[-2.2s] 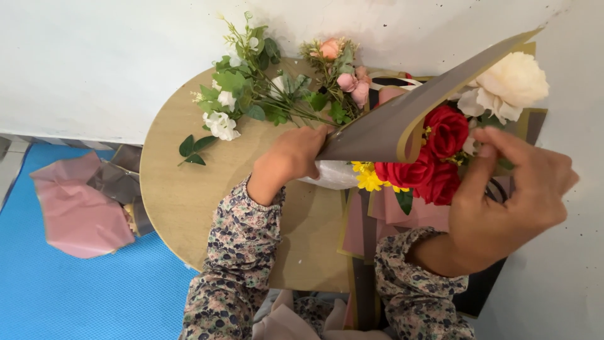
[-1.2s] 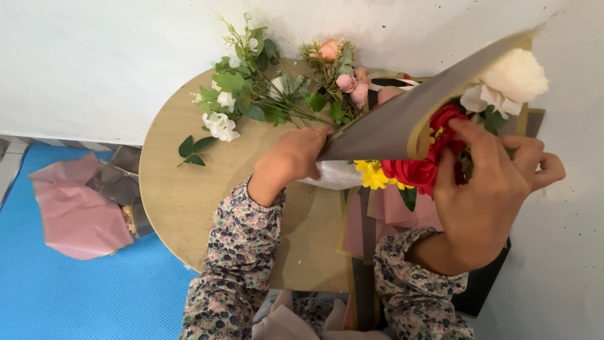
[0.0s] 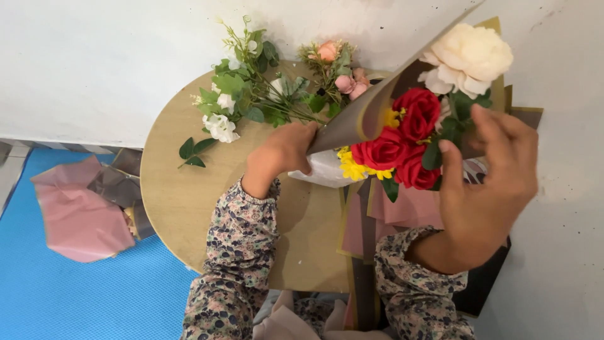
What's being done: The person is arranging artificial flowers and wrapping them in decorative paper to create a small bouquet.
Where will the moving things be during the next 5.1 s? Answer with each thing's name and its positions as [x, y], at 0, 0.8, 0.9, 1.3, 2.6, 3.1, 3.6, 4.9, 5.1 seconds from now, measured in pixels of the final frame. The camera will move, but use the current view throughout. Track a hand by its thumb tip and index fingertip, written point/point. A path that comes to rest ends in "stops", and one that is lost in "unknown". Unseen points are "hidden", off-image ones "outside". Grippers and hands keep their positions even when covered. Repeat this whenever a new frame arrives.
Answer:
paper-wrapped bouquet of red, yellow and cream flowers: [404, 123] [393, 117] [395, 119] [401, 122] [376, 98] [376, 101] [382, 103] [414, 123] [413, 123]
left hand: [308, 173]/[311, 147] [306, 172]/[308, 142] [306, 173]/[308, 144] [308, 173]/[309, 146] [306, 171]/[302, 144] [305, 171]/[302, 147] [307, 172]/[307, 141] [318, 183]/[314, 148] [318, 183]/[314, 147]
right hand: [449, 132]/[474, 107] [420, 134]/[442, 99] [423, 138]/[446, 102] [448, 122]/[466, 103] [421, 143]/[410, 137] [399, 158]/[411, 140] [404, 150]/[405, 140] [441, 115]/[439, 127] [418, 120]/[416, 116]

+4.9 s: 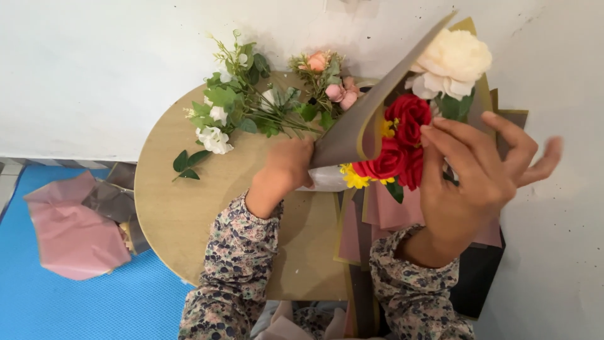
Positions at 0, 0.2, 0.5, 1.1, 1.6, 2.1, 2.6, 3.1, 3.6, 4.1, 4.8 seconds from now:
paper-wrapped bouquet of red, yellow and cream flowers: [401, 127] [401, 128] [398, 127] [397, 126] [393, 124] [377, 96] [369, 83] [370, 87] [369, 88] [370, 88] [364, 87]
right hand: [425, 120]/[423, 131] [404, 125]/[401, 122] [420, 137]/[426, 120] [435, 137]/[419, 139] [435, 133]/[431, 126] [383, 156]/[374, 150] [369, 136]/[372, 130] [352, 154]/[350, 154] [384, 153]/[371, 140] [396, 147]/[401, 155] [414, 128]/[414, 148]

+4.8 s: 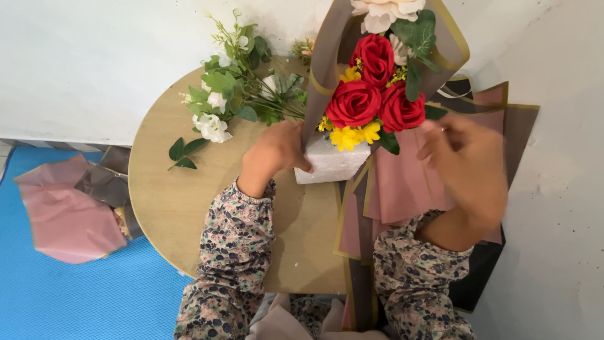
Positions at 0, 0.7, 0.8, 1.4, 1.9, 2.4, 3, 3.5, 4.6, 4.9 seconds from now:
paper-wrapped bouquet of red, yellow and cream flowers: [373, 76] [388, 114] [392, 118] [395, 136] [398, 145] [416, 130] [382, 110] [379, 115] [345, 136] [337, 133]
left hand: [312, 174]/[307, 138] [301, 169]/[297, 135] [301, 170]/[297, 134] [299, 172]/[299, 139] [294, 164]/[301, 138] [304, 167]/[306, 139] [298, 171]/[295, 137] [294, 127]/[304, 120] [259, 83]/[265, 78] [250, 86]/[257, 71]
right hand: [426, 122]/[424, 143] [525, 148]/[553, 122] [473, 150]/[535, 105] [437, 132]/[451, 134] [430, 135]/[460, 127] [338, 165]/[374, 143] [457, 156]/[548, 103] [542, 146]/[535, 140] [433, 168]/[448, 174] [411, 175]/[407, 164]

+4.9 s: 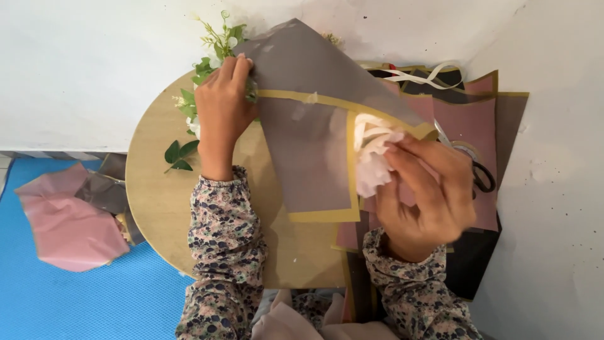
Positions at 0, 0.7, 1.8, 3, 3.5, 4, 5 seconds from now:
paper-wrapped bouquet of red, yellow and cream flowers: [327, 127] [330, 128] [329, 135] [351, 86] [384, 64] [377, 50] [343, 74]
left hand: [241, 86]/[246, 70] [243, 95]/[248, 74] [247, 89]/[253, 81] [258, 100]/[266, 90] [303, 136]/[287, 101] [312, 123]/[297, 95] [295, 139]/[285, 120]
right hand: [397, 164]/[392, 153] [395, 185]/[404, 191] [389, 186]/[413, 161] [462, 160]/[585, 158] [375, 166]/[418, 71] [337, 176]/[342, 142] [338, 171]/[342, 160]

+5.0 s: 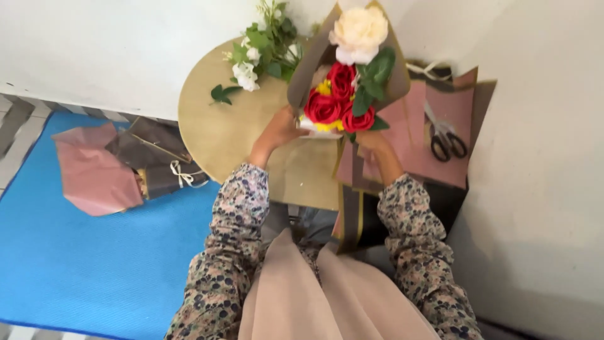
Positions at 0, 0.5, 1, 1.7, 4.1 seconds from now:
paper-wrapped bouquet of red, yellow and cream flowers: [344, 83] [347, 103] [336, 112] [353, 96] [341, 150]
left hand: [308, 136]/[300, 121] [318, 156]/[313, 136] [329, 158]/[325, 129] [331, 146]/[318, 105] [341, 104]/[337, 78]
right hand: [344, 159]/[347, 151] [348, 151]/[350, 149] [344, 159]/[345, 143] [387, 113]/[403, 82] [370, 105]/[371, 105]

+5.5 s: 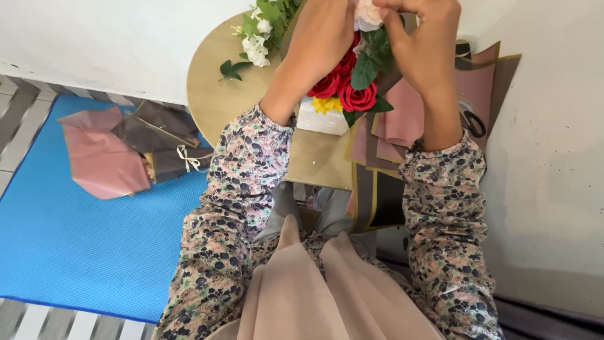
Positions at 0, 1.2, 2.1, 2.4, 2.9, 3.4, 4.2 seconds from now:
left hand: [336, 9]/[351, 4] [362, 49]/[367, 54] [372, 62]/[384, 33] [369, 63]/[379, 40] [368, 63]/[379, 30] [364, 49]/[377, 39] [367, 59]/[365, 52]
right hand: outside/[389, 19] [403, 55]/[392, 65] [402, 51]/[385, 51] [406, 49]/[387, 50] [391, 55]/[388, 52] [398, 58]/[385, 58] [384, 32]/[393, 39]

